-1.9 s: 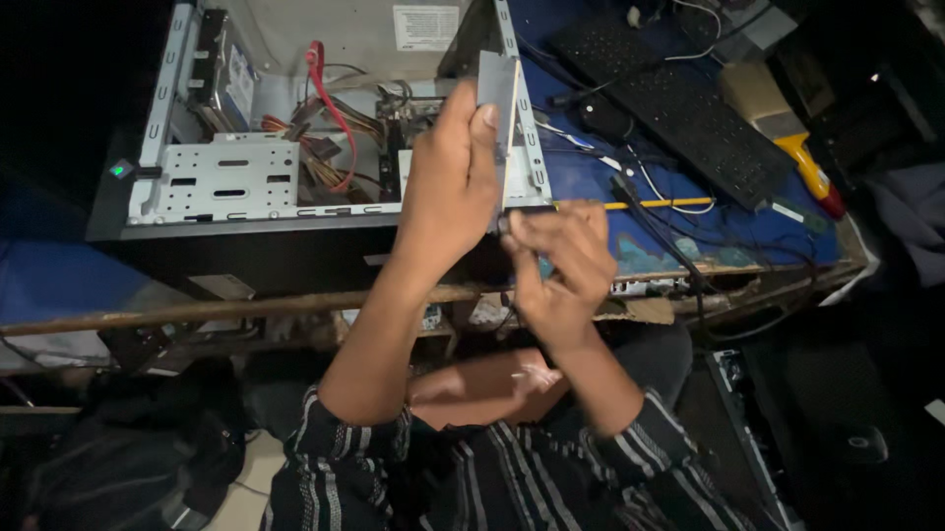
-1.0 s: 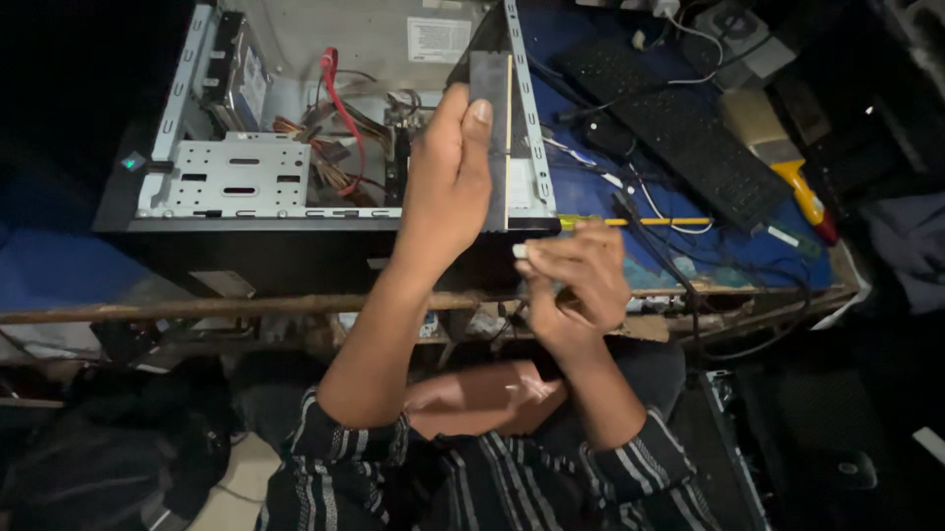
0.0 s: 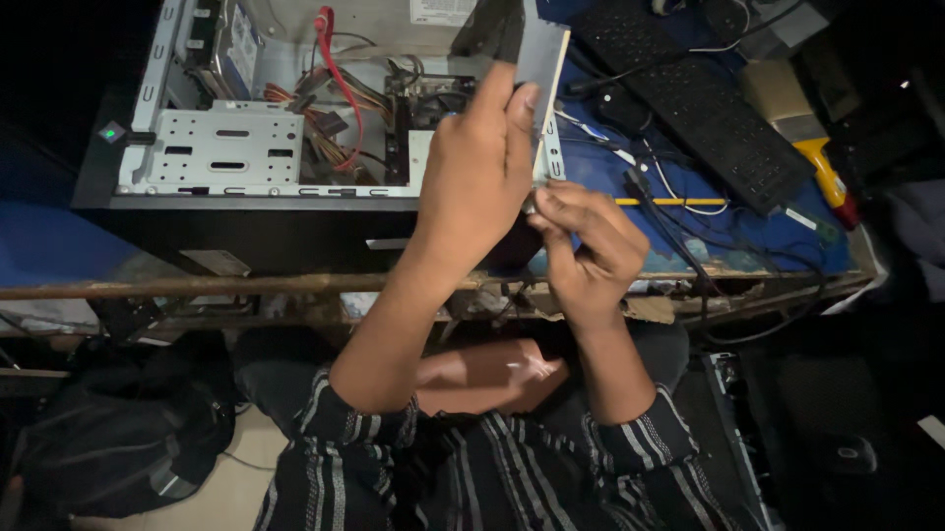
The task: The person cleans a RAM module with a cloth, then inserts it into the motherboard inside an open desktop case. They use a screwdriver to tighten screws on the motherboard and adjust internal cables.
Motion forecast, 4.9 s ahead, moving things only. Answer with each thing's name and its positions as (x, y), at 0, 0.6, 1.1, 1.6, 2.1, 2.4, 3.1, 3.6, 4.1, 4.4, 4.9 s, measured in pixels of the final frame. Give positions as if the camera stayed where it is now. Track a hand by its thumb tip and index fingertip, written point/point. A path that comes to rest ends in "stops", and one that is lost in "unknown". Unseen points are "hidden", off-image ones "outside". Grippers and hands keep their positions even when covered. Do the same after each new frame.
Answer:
small white cleaning wad: (530, 205) (528, 211) (541, 200) (522, 224) (517, 225) (525, 215) (514, 227) (523, 215) (520, 217) (524, 198) (540, 153)
left hand: (527, 98)/(524, 78) (527, 89)/(521, 95) (532, 93)/(520, 99) (539, 96)/(527, 104) (530, 84)/(525, 96) (535, 89)/(524, 100) (530, 85)/(521, 105) (533, 90)/(527, 101) (535, 92)/(524, 107) stops
right hand: (543, 208)/(540, 197) (542, 207)/(538, 203) (558, 199)/(554, 192) (532, 223)/(533, 220) (527, 227)/(535, 224) (532, 217)/(547, 214) (530, 226)/(528, 228) (528, 214)/(542, 212) (523, 220)/(535, 212) (530, 204)/(542, 201) (547, 162)/(554, 157)

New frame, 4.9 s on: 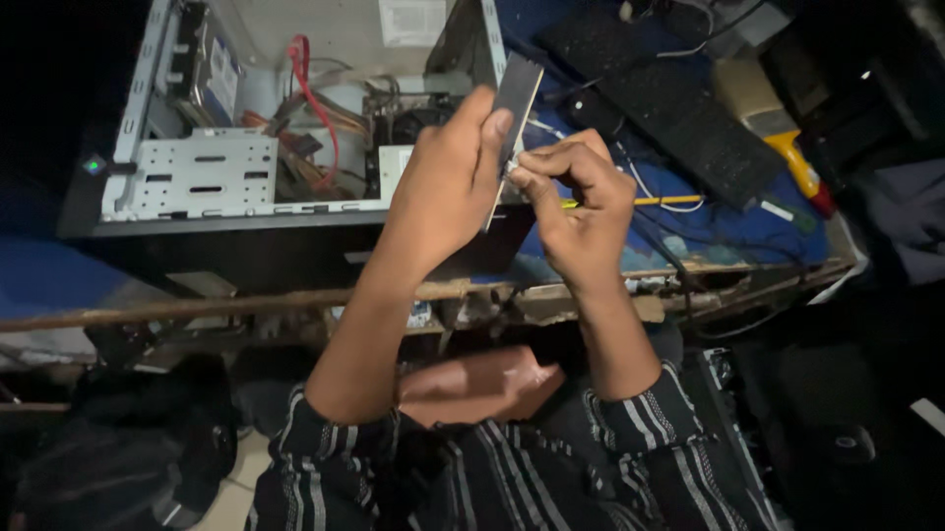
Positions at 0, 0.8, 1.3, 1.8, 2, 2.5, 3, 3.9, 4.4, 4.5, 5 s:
black RAM module: (508, 143) (499, 146) (503, 116) (521, 148) (521, 150) (496, 171) (507, 173) (513, 176) (517, 172) (515, 175) (513, 180)
small white cleaning wad: (514, 162) (525, 104) (566, 148) (549, 140) (547, 148) (530, 170) (534, 182) (543, 158) (552, 140) (537, 165) (540, 158)
left hand: (502, 115)/(496, 121) (502, 121)/(489, 122) (493, 115)/(472, 148) (512, 163)/(506, 128) (521, 174)/(513, 105) (496, 166)/(496, 129) (514, 140)/(504, 155) (525, 151)/(514, 149) (526, 164)/(506, 154) (522, 163)/(509, 153) (526, 161)/(514, 152)
right hand: (522, 170)/(527, 165) (534, 105)/(544, 103) (581, 147)/(590, 148) (554, 144)/(571, 138) (554, 152)/(568, 145) (527, 174)/(534, 152) (538, 185)/(544, 173) (546, 161)/(557, 154) (556, 147)/(565, 144) (543, 162)/(552, 157) (546, 156)/(558, 157)

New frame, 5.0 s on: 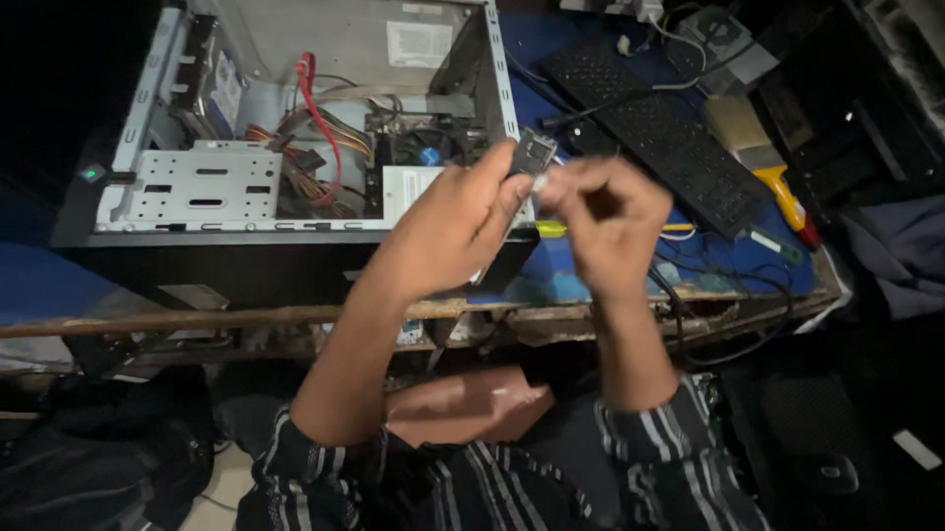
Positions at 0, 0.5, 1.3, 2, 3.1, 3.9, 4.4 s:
small white cleaning wad: (540, 183) (567, 156) (562, 154) (538, 193) (482, 287) (506, 278) (502, 261)
left hand: (528, 186)/(515, 176) (529, 188)/(526, 182) (526, 182)/(523, 180) (525, 182)/(532, 168) (537, 169)/(531, 166) (524, 161)/(522, 162) (525, 159)/(506, 170)
right hand: (546, 181)/(558, 183) (573, 166)/(582, 167) (571, 163)/(582, 166) (538, 209)/(554, 203) (489, 293)/(499, 291) (512, 283)/(528, 273) (509, 261)/(519, 255)

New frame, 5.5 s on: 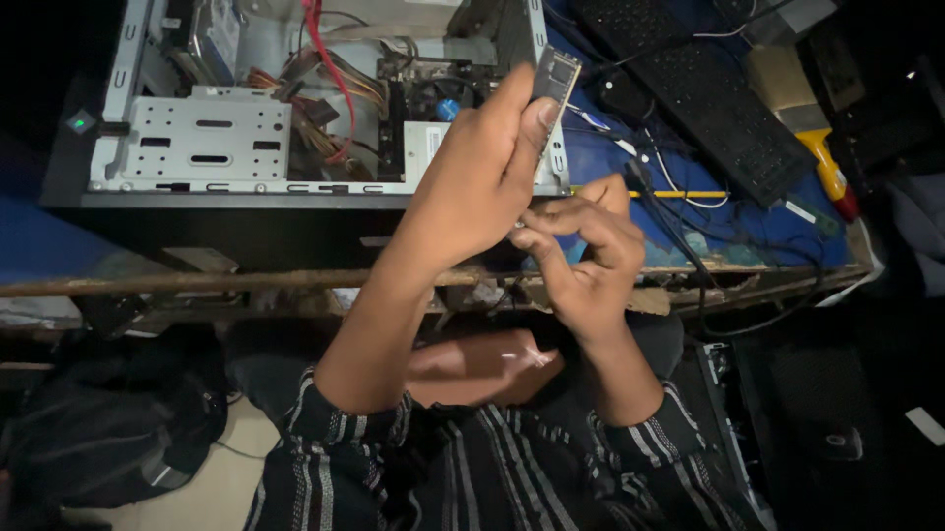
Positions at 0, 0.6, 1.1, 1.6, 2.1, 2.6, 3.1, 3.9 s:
black RAM module: (537, 139) (524, 141) (522, 136) (518, 139) (513, 141) (513, 149) (509, 149) (546, 177)
small white cleaning wad: (520, 224) (529, 192) (536, 149) (519, 186) (549, 80) (533, 148) (640, 4) hidden
left hand: (550, 109)/(535, 115) (537, 97)/(524, 99) (533, 95)/(521, 96) (527, 102)/(527, 97) (529, 104)/(535, 80) (526, 103)/(530, 99) (517, 105)/(533, 90) (554, 158)/(533, 159)
right hand: (518, 230)/(533, 225) (531, 193)/(544, 185) (535, 159)/(548, 150) (520, 197)/(539, 186) (549, 84)/(562, 76) (532, 161)/(546, 151) (649, 12)/(656, 25) (703, 186)/(729, 169)

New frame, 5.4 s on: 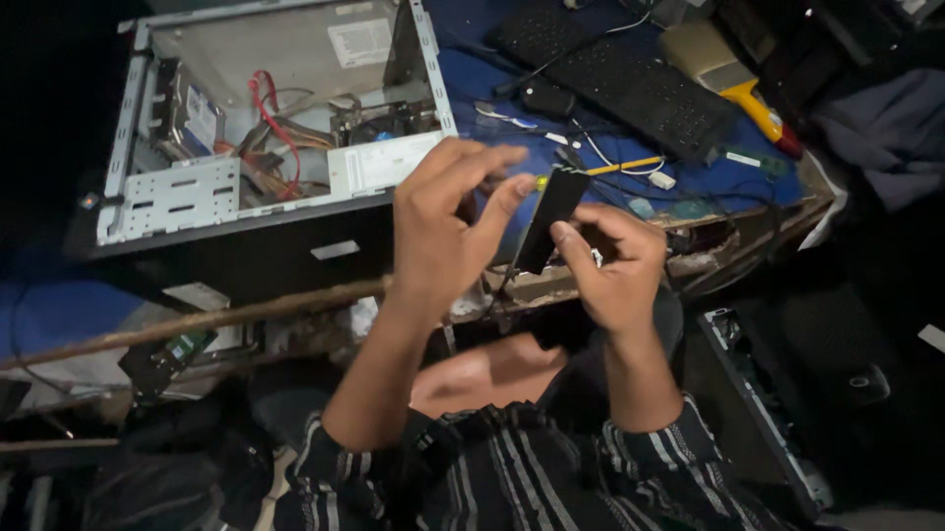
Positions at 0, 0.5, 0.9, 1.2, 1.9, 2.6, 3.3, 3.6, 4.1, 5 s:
black RAM module: (549, 221) (562, 217) (591, 194) (549, 222) (615, 176) (561, 223) (617, 211) (600, 221) (550, 265) (375, 88)
left hand: (530, 183)/(518, 152) (544, 214)/(544, 204) (508, 207)/(508, 197) (547, 159)/(540, 154) (505, 316)/(514, 299) (562, 181)/(557, 165) (527, 273)/(524, 257) (556, 304)/(551, 301) (532, 243)/(532, 244) (237, 153)/(215, 128)
right hand: (557, 225)/(561, 213) (579, 210)/(581, 207) (607, 190)/(609, 187) (561, 216)/(563, 198) (628, 175)/(630, 161) (570, 219)/(580, 199) (603, 266)/(618, 262) (586, 274)/(597, 272) (557, 317)/(562, 301) (383, 55)/outside

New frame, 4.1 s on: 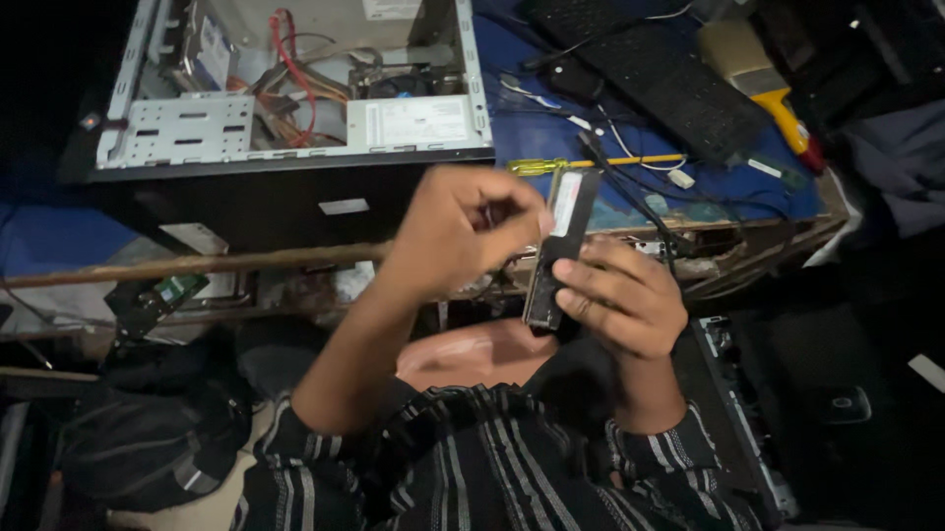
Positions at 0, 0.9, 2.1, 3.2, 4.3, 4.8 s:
black RAM module: (560, 248) (400, 44) (383, 133) (395, 135) (396, 136) (409, 154)
left hand: (544, 223)/(544, 224) (249, 90)/(229, 61) (252, 160)/(246, 133) (244, 154)/(234, 116) (236, 154)/(224, 128) (243, 152)/(233, 117)
right hand: (559, 301)/(567, 285) (412, 9)/outside (381, 133)/(381, 94) (397, 129)/(396, 81) (394, 127)/(396, 85) (421, 109)/(402, 96)

